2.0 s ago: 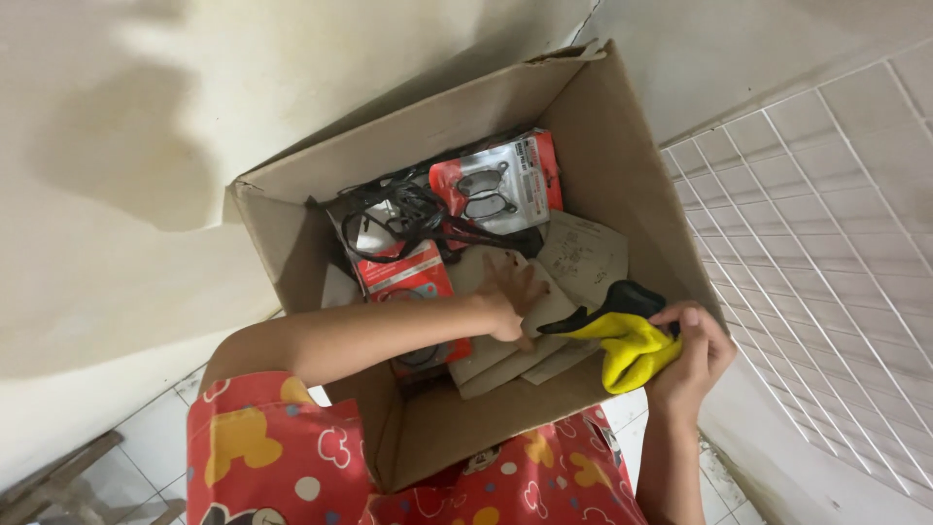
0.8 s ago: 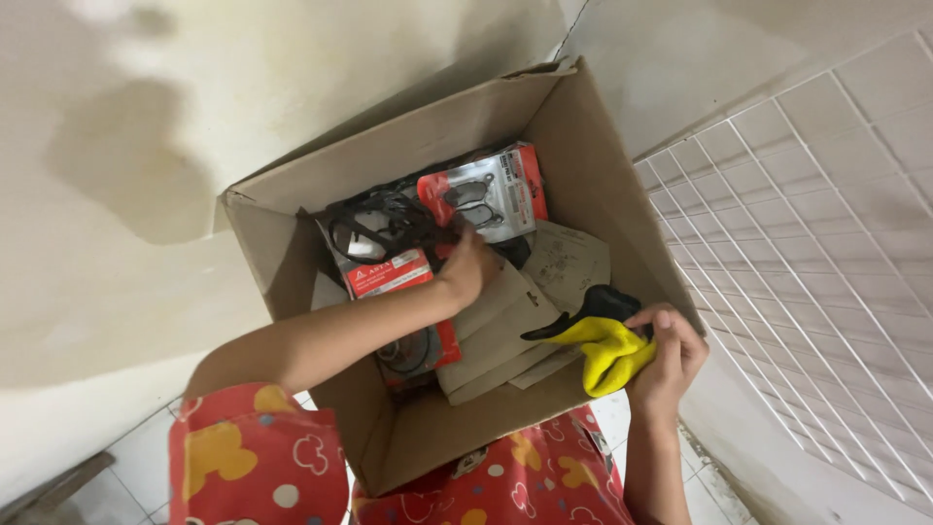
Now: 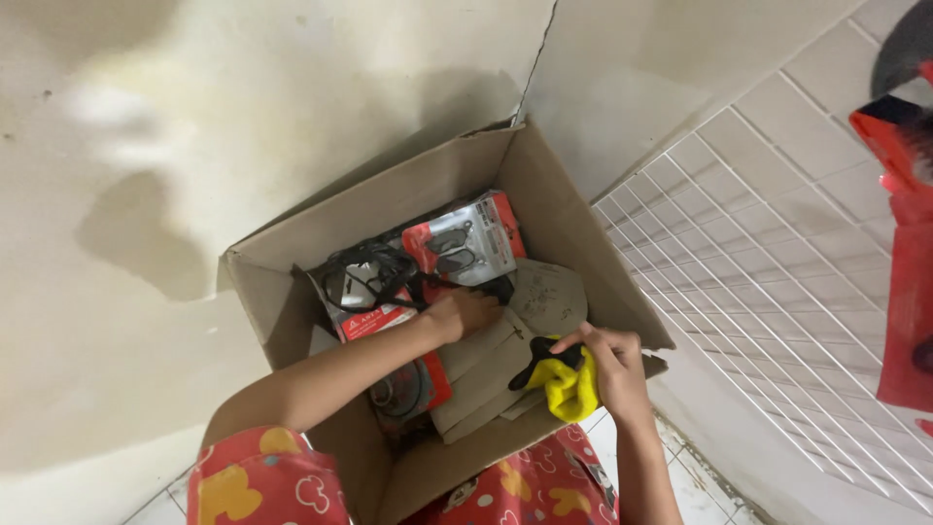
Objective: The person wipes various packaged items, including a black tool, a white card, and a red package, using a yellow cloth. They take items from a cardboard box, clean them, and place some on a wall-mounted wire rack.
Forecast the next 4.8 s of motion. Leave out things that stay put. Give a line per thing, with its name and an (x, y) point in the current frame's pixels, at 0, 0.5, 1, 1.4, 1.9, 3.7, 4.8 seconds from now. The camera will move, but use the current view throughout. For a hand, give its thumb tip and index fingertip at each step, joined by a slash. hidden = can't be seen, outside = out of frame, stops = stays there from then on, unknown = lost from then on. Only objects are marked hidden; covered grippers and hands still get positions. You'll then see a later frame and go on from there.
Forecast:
yellow and black cloth: (563, 378) (561, 381) (544, 423) (523, 428) (573, 414) (676, 420) (447, 331)
red Yamaha brake pad package with white card back: (456, 335) (428, 348) (457, 399) (429, 381) (457, 353) (452, 367) (439, 404)
left hand: (480, 321)/(483, 319) (451, 336)/(441, 333) (441, 418)/(431, 415) (389, 368)/(401, 348) (353, 333)/(428, 307) (387, 368)/(421, 353) (399, 380)/(443, 362)
right hand: (586, 326)/(559, 348) (575, 330)/(557, 351) (505, 383)/(498, 331) (506, 363)/(512, 387) (597, 337)/(589, 317) (742, 453)/(780, 410) (448, 355)/(425, 307)

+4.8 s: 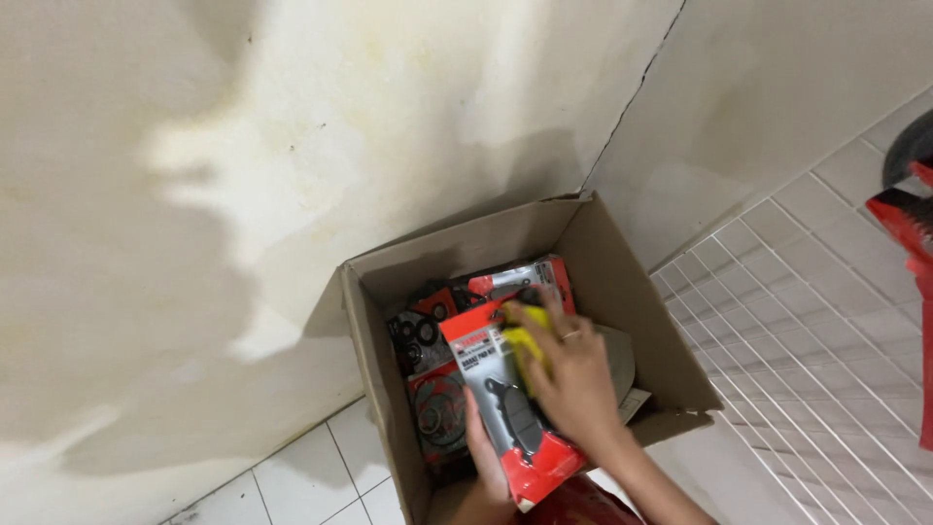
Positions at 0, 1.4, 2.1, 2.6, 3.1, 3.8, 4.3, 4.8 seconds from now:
yellow and black cloth: (528, 332) (498, 333) (539, 335) (557, 373) (522, 371) (528, 422) (561, 389) (574, 415)
red Yamaha brake pad package with white card back: (510, 401) (506, 364) (476, 354) (475, 352) (481, 356) (464, 342) (453, 336) (477, 339)
left hand: (466, 386)/(510, 372) (429, 327)/(482, 310) (406, 321)/(457, 293) (417, 322)/(459, 291) (419, 322)/(463, 303) (390, 326)/(439, 298) (384, 324)/(427, 296) (453, 323)/(473, 312)
right hand: (525, 354)/(513, 309) (451, 344)/(436, 308) (498, 340)/(483, 294) (532, 387)/(519, 339) (496, 393)/(484, 341) (525, 453)/(502, 415) (550, 404)/(545, 370) (552, 398)/(554, 386)

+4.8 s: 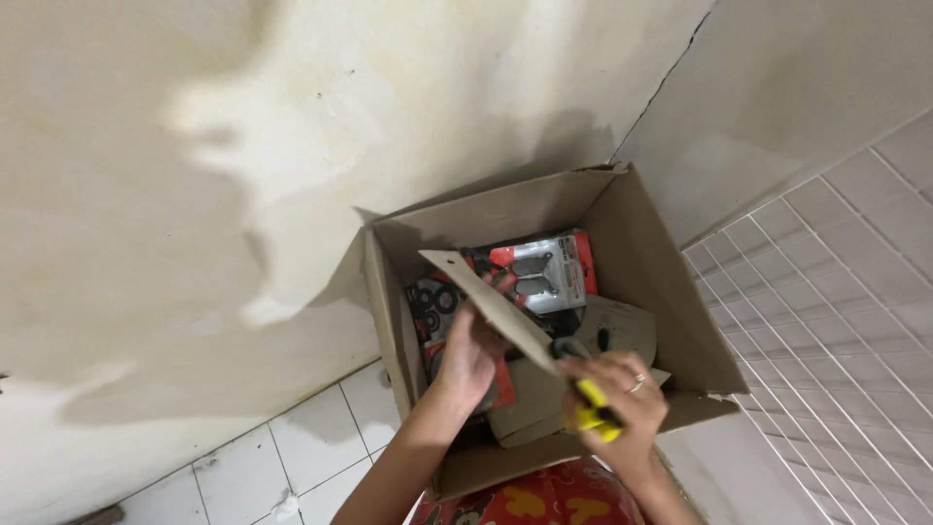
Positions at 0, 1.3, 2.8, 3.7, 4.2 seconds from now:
yellow and black cloth: (590, 400) (547, 301) (494, 321) (501, 354) (506, 382)
red Yamaha brake pad package with white card back: (493, 312) (493, 349) (497, 333) (475, 319) (490, 327)
left hand: (470, 294)/(490, 283) (439, 314)/(502, 294) (468, 299)/(509, 299) (458, 304)/(489, 296) (458, 304)/(509, 292)
right hand: (569, 380)/(572, 368) (496, 314)/(497, 278) (453, 330)/(439, 294) (457, 349)/(451, 320) (448, 383)/(436, 353)

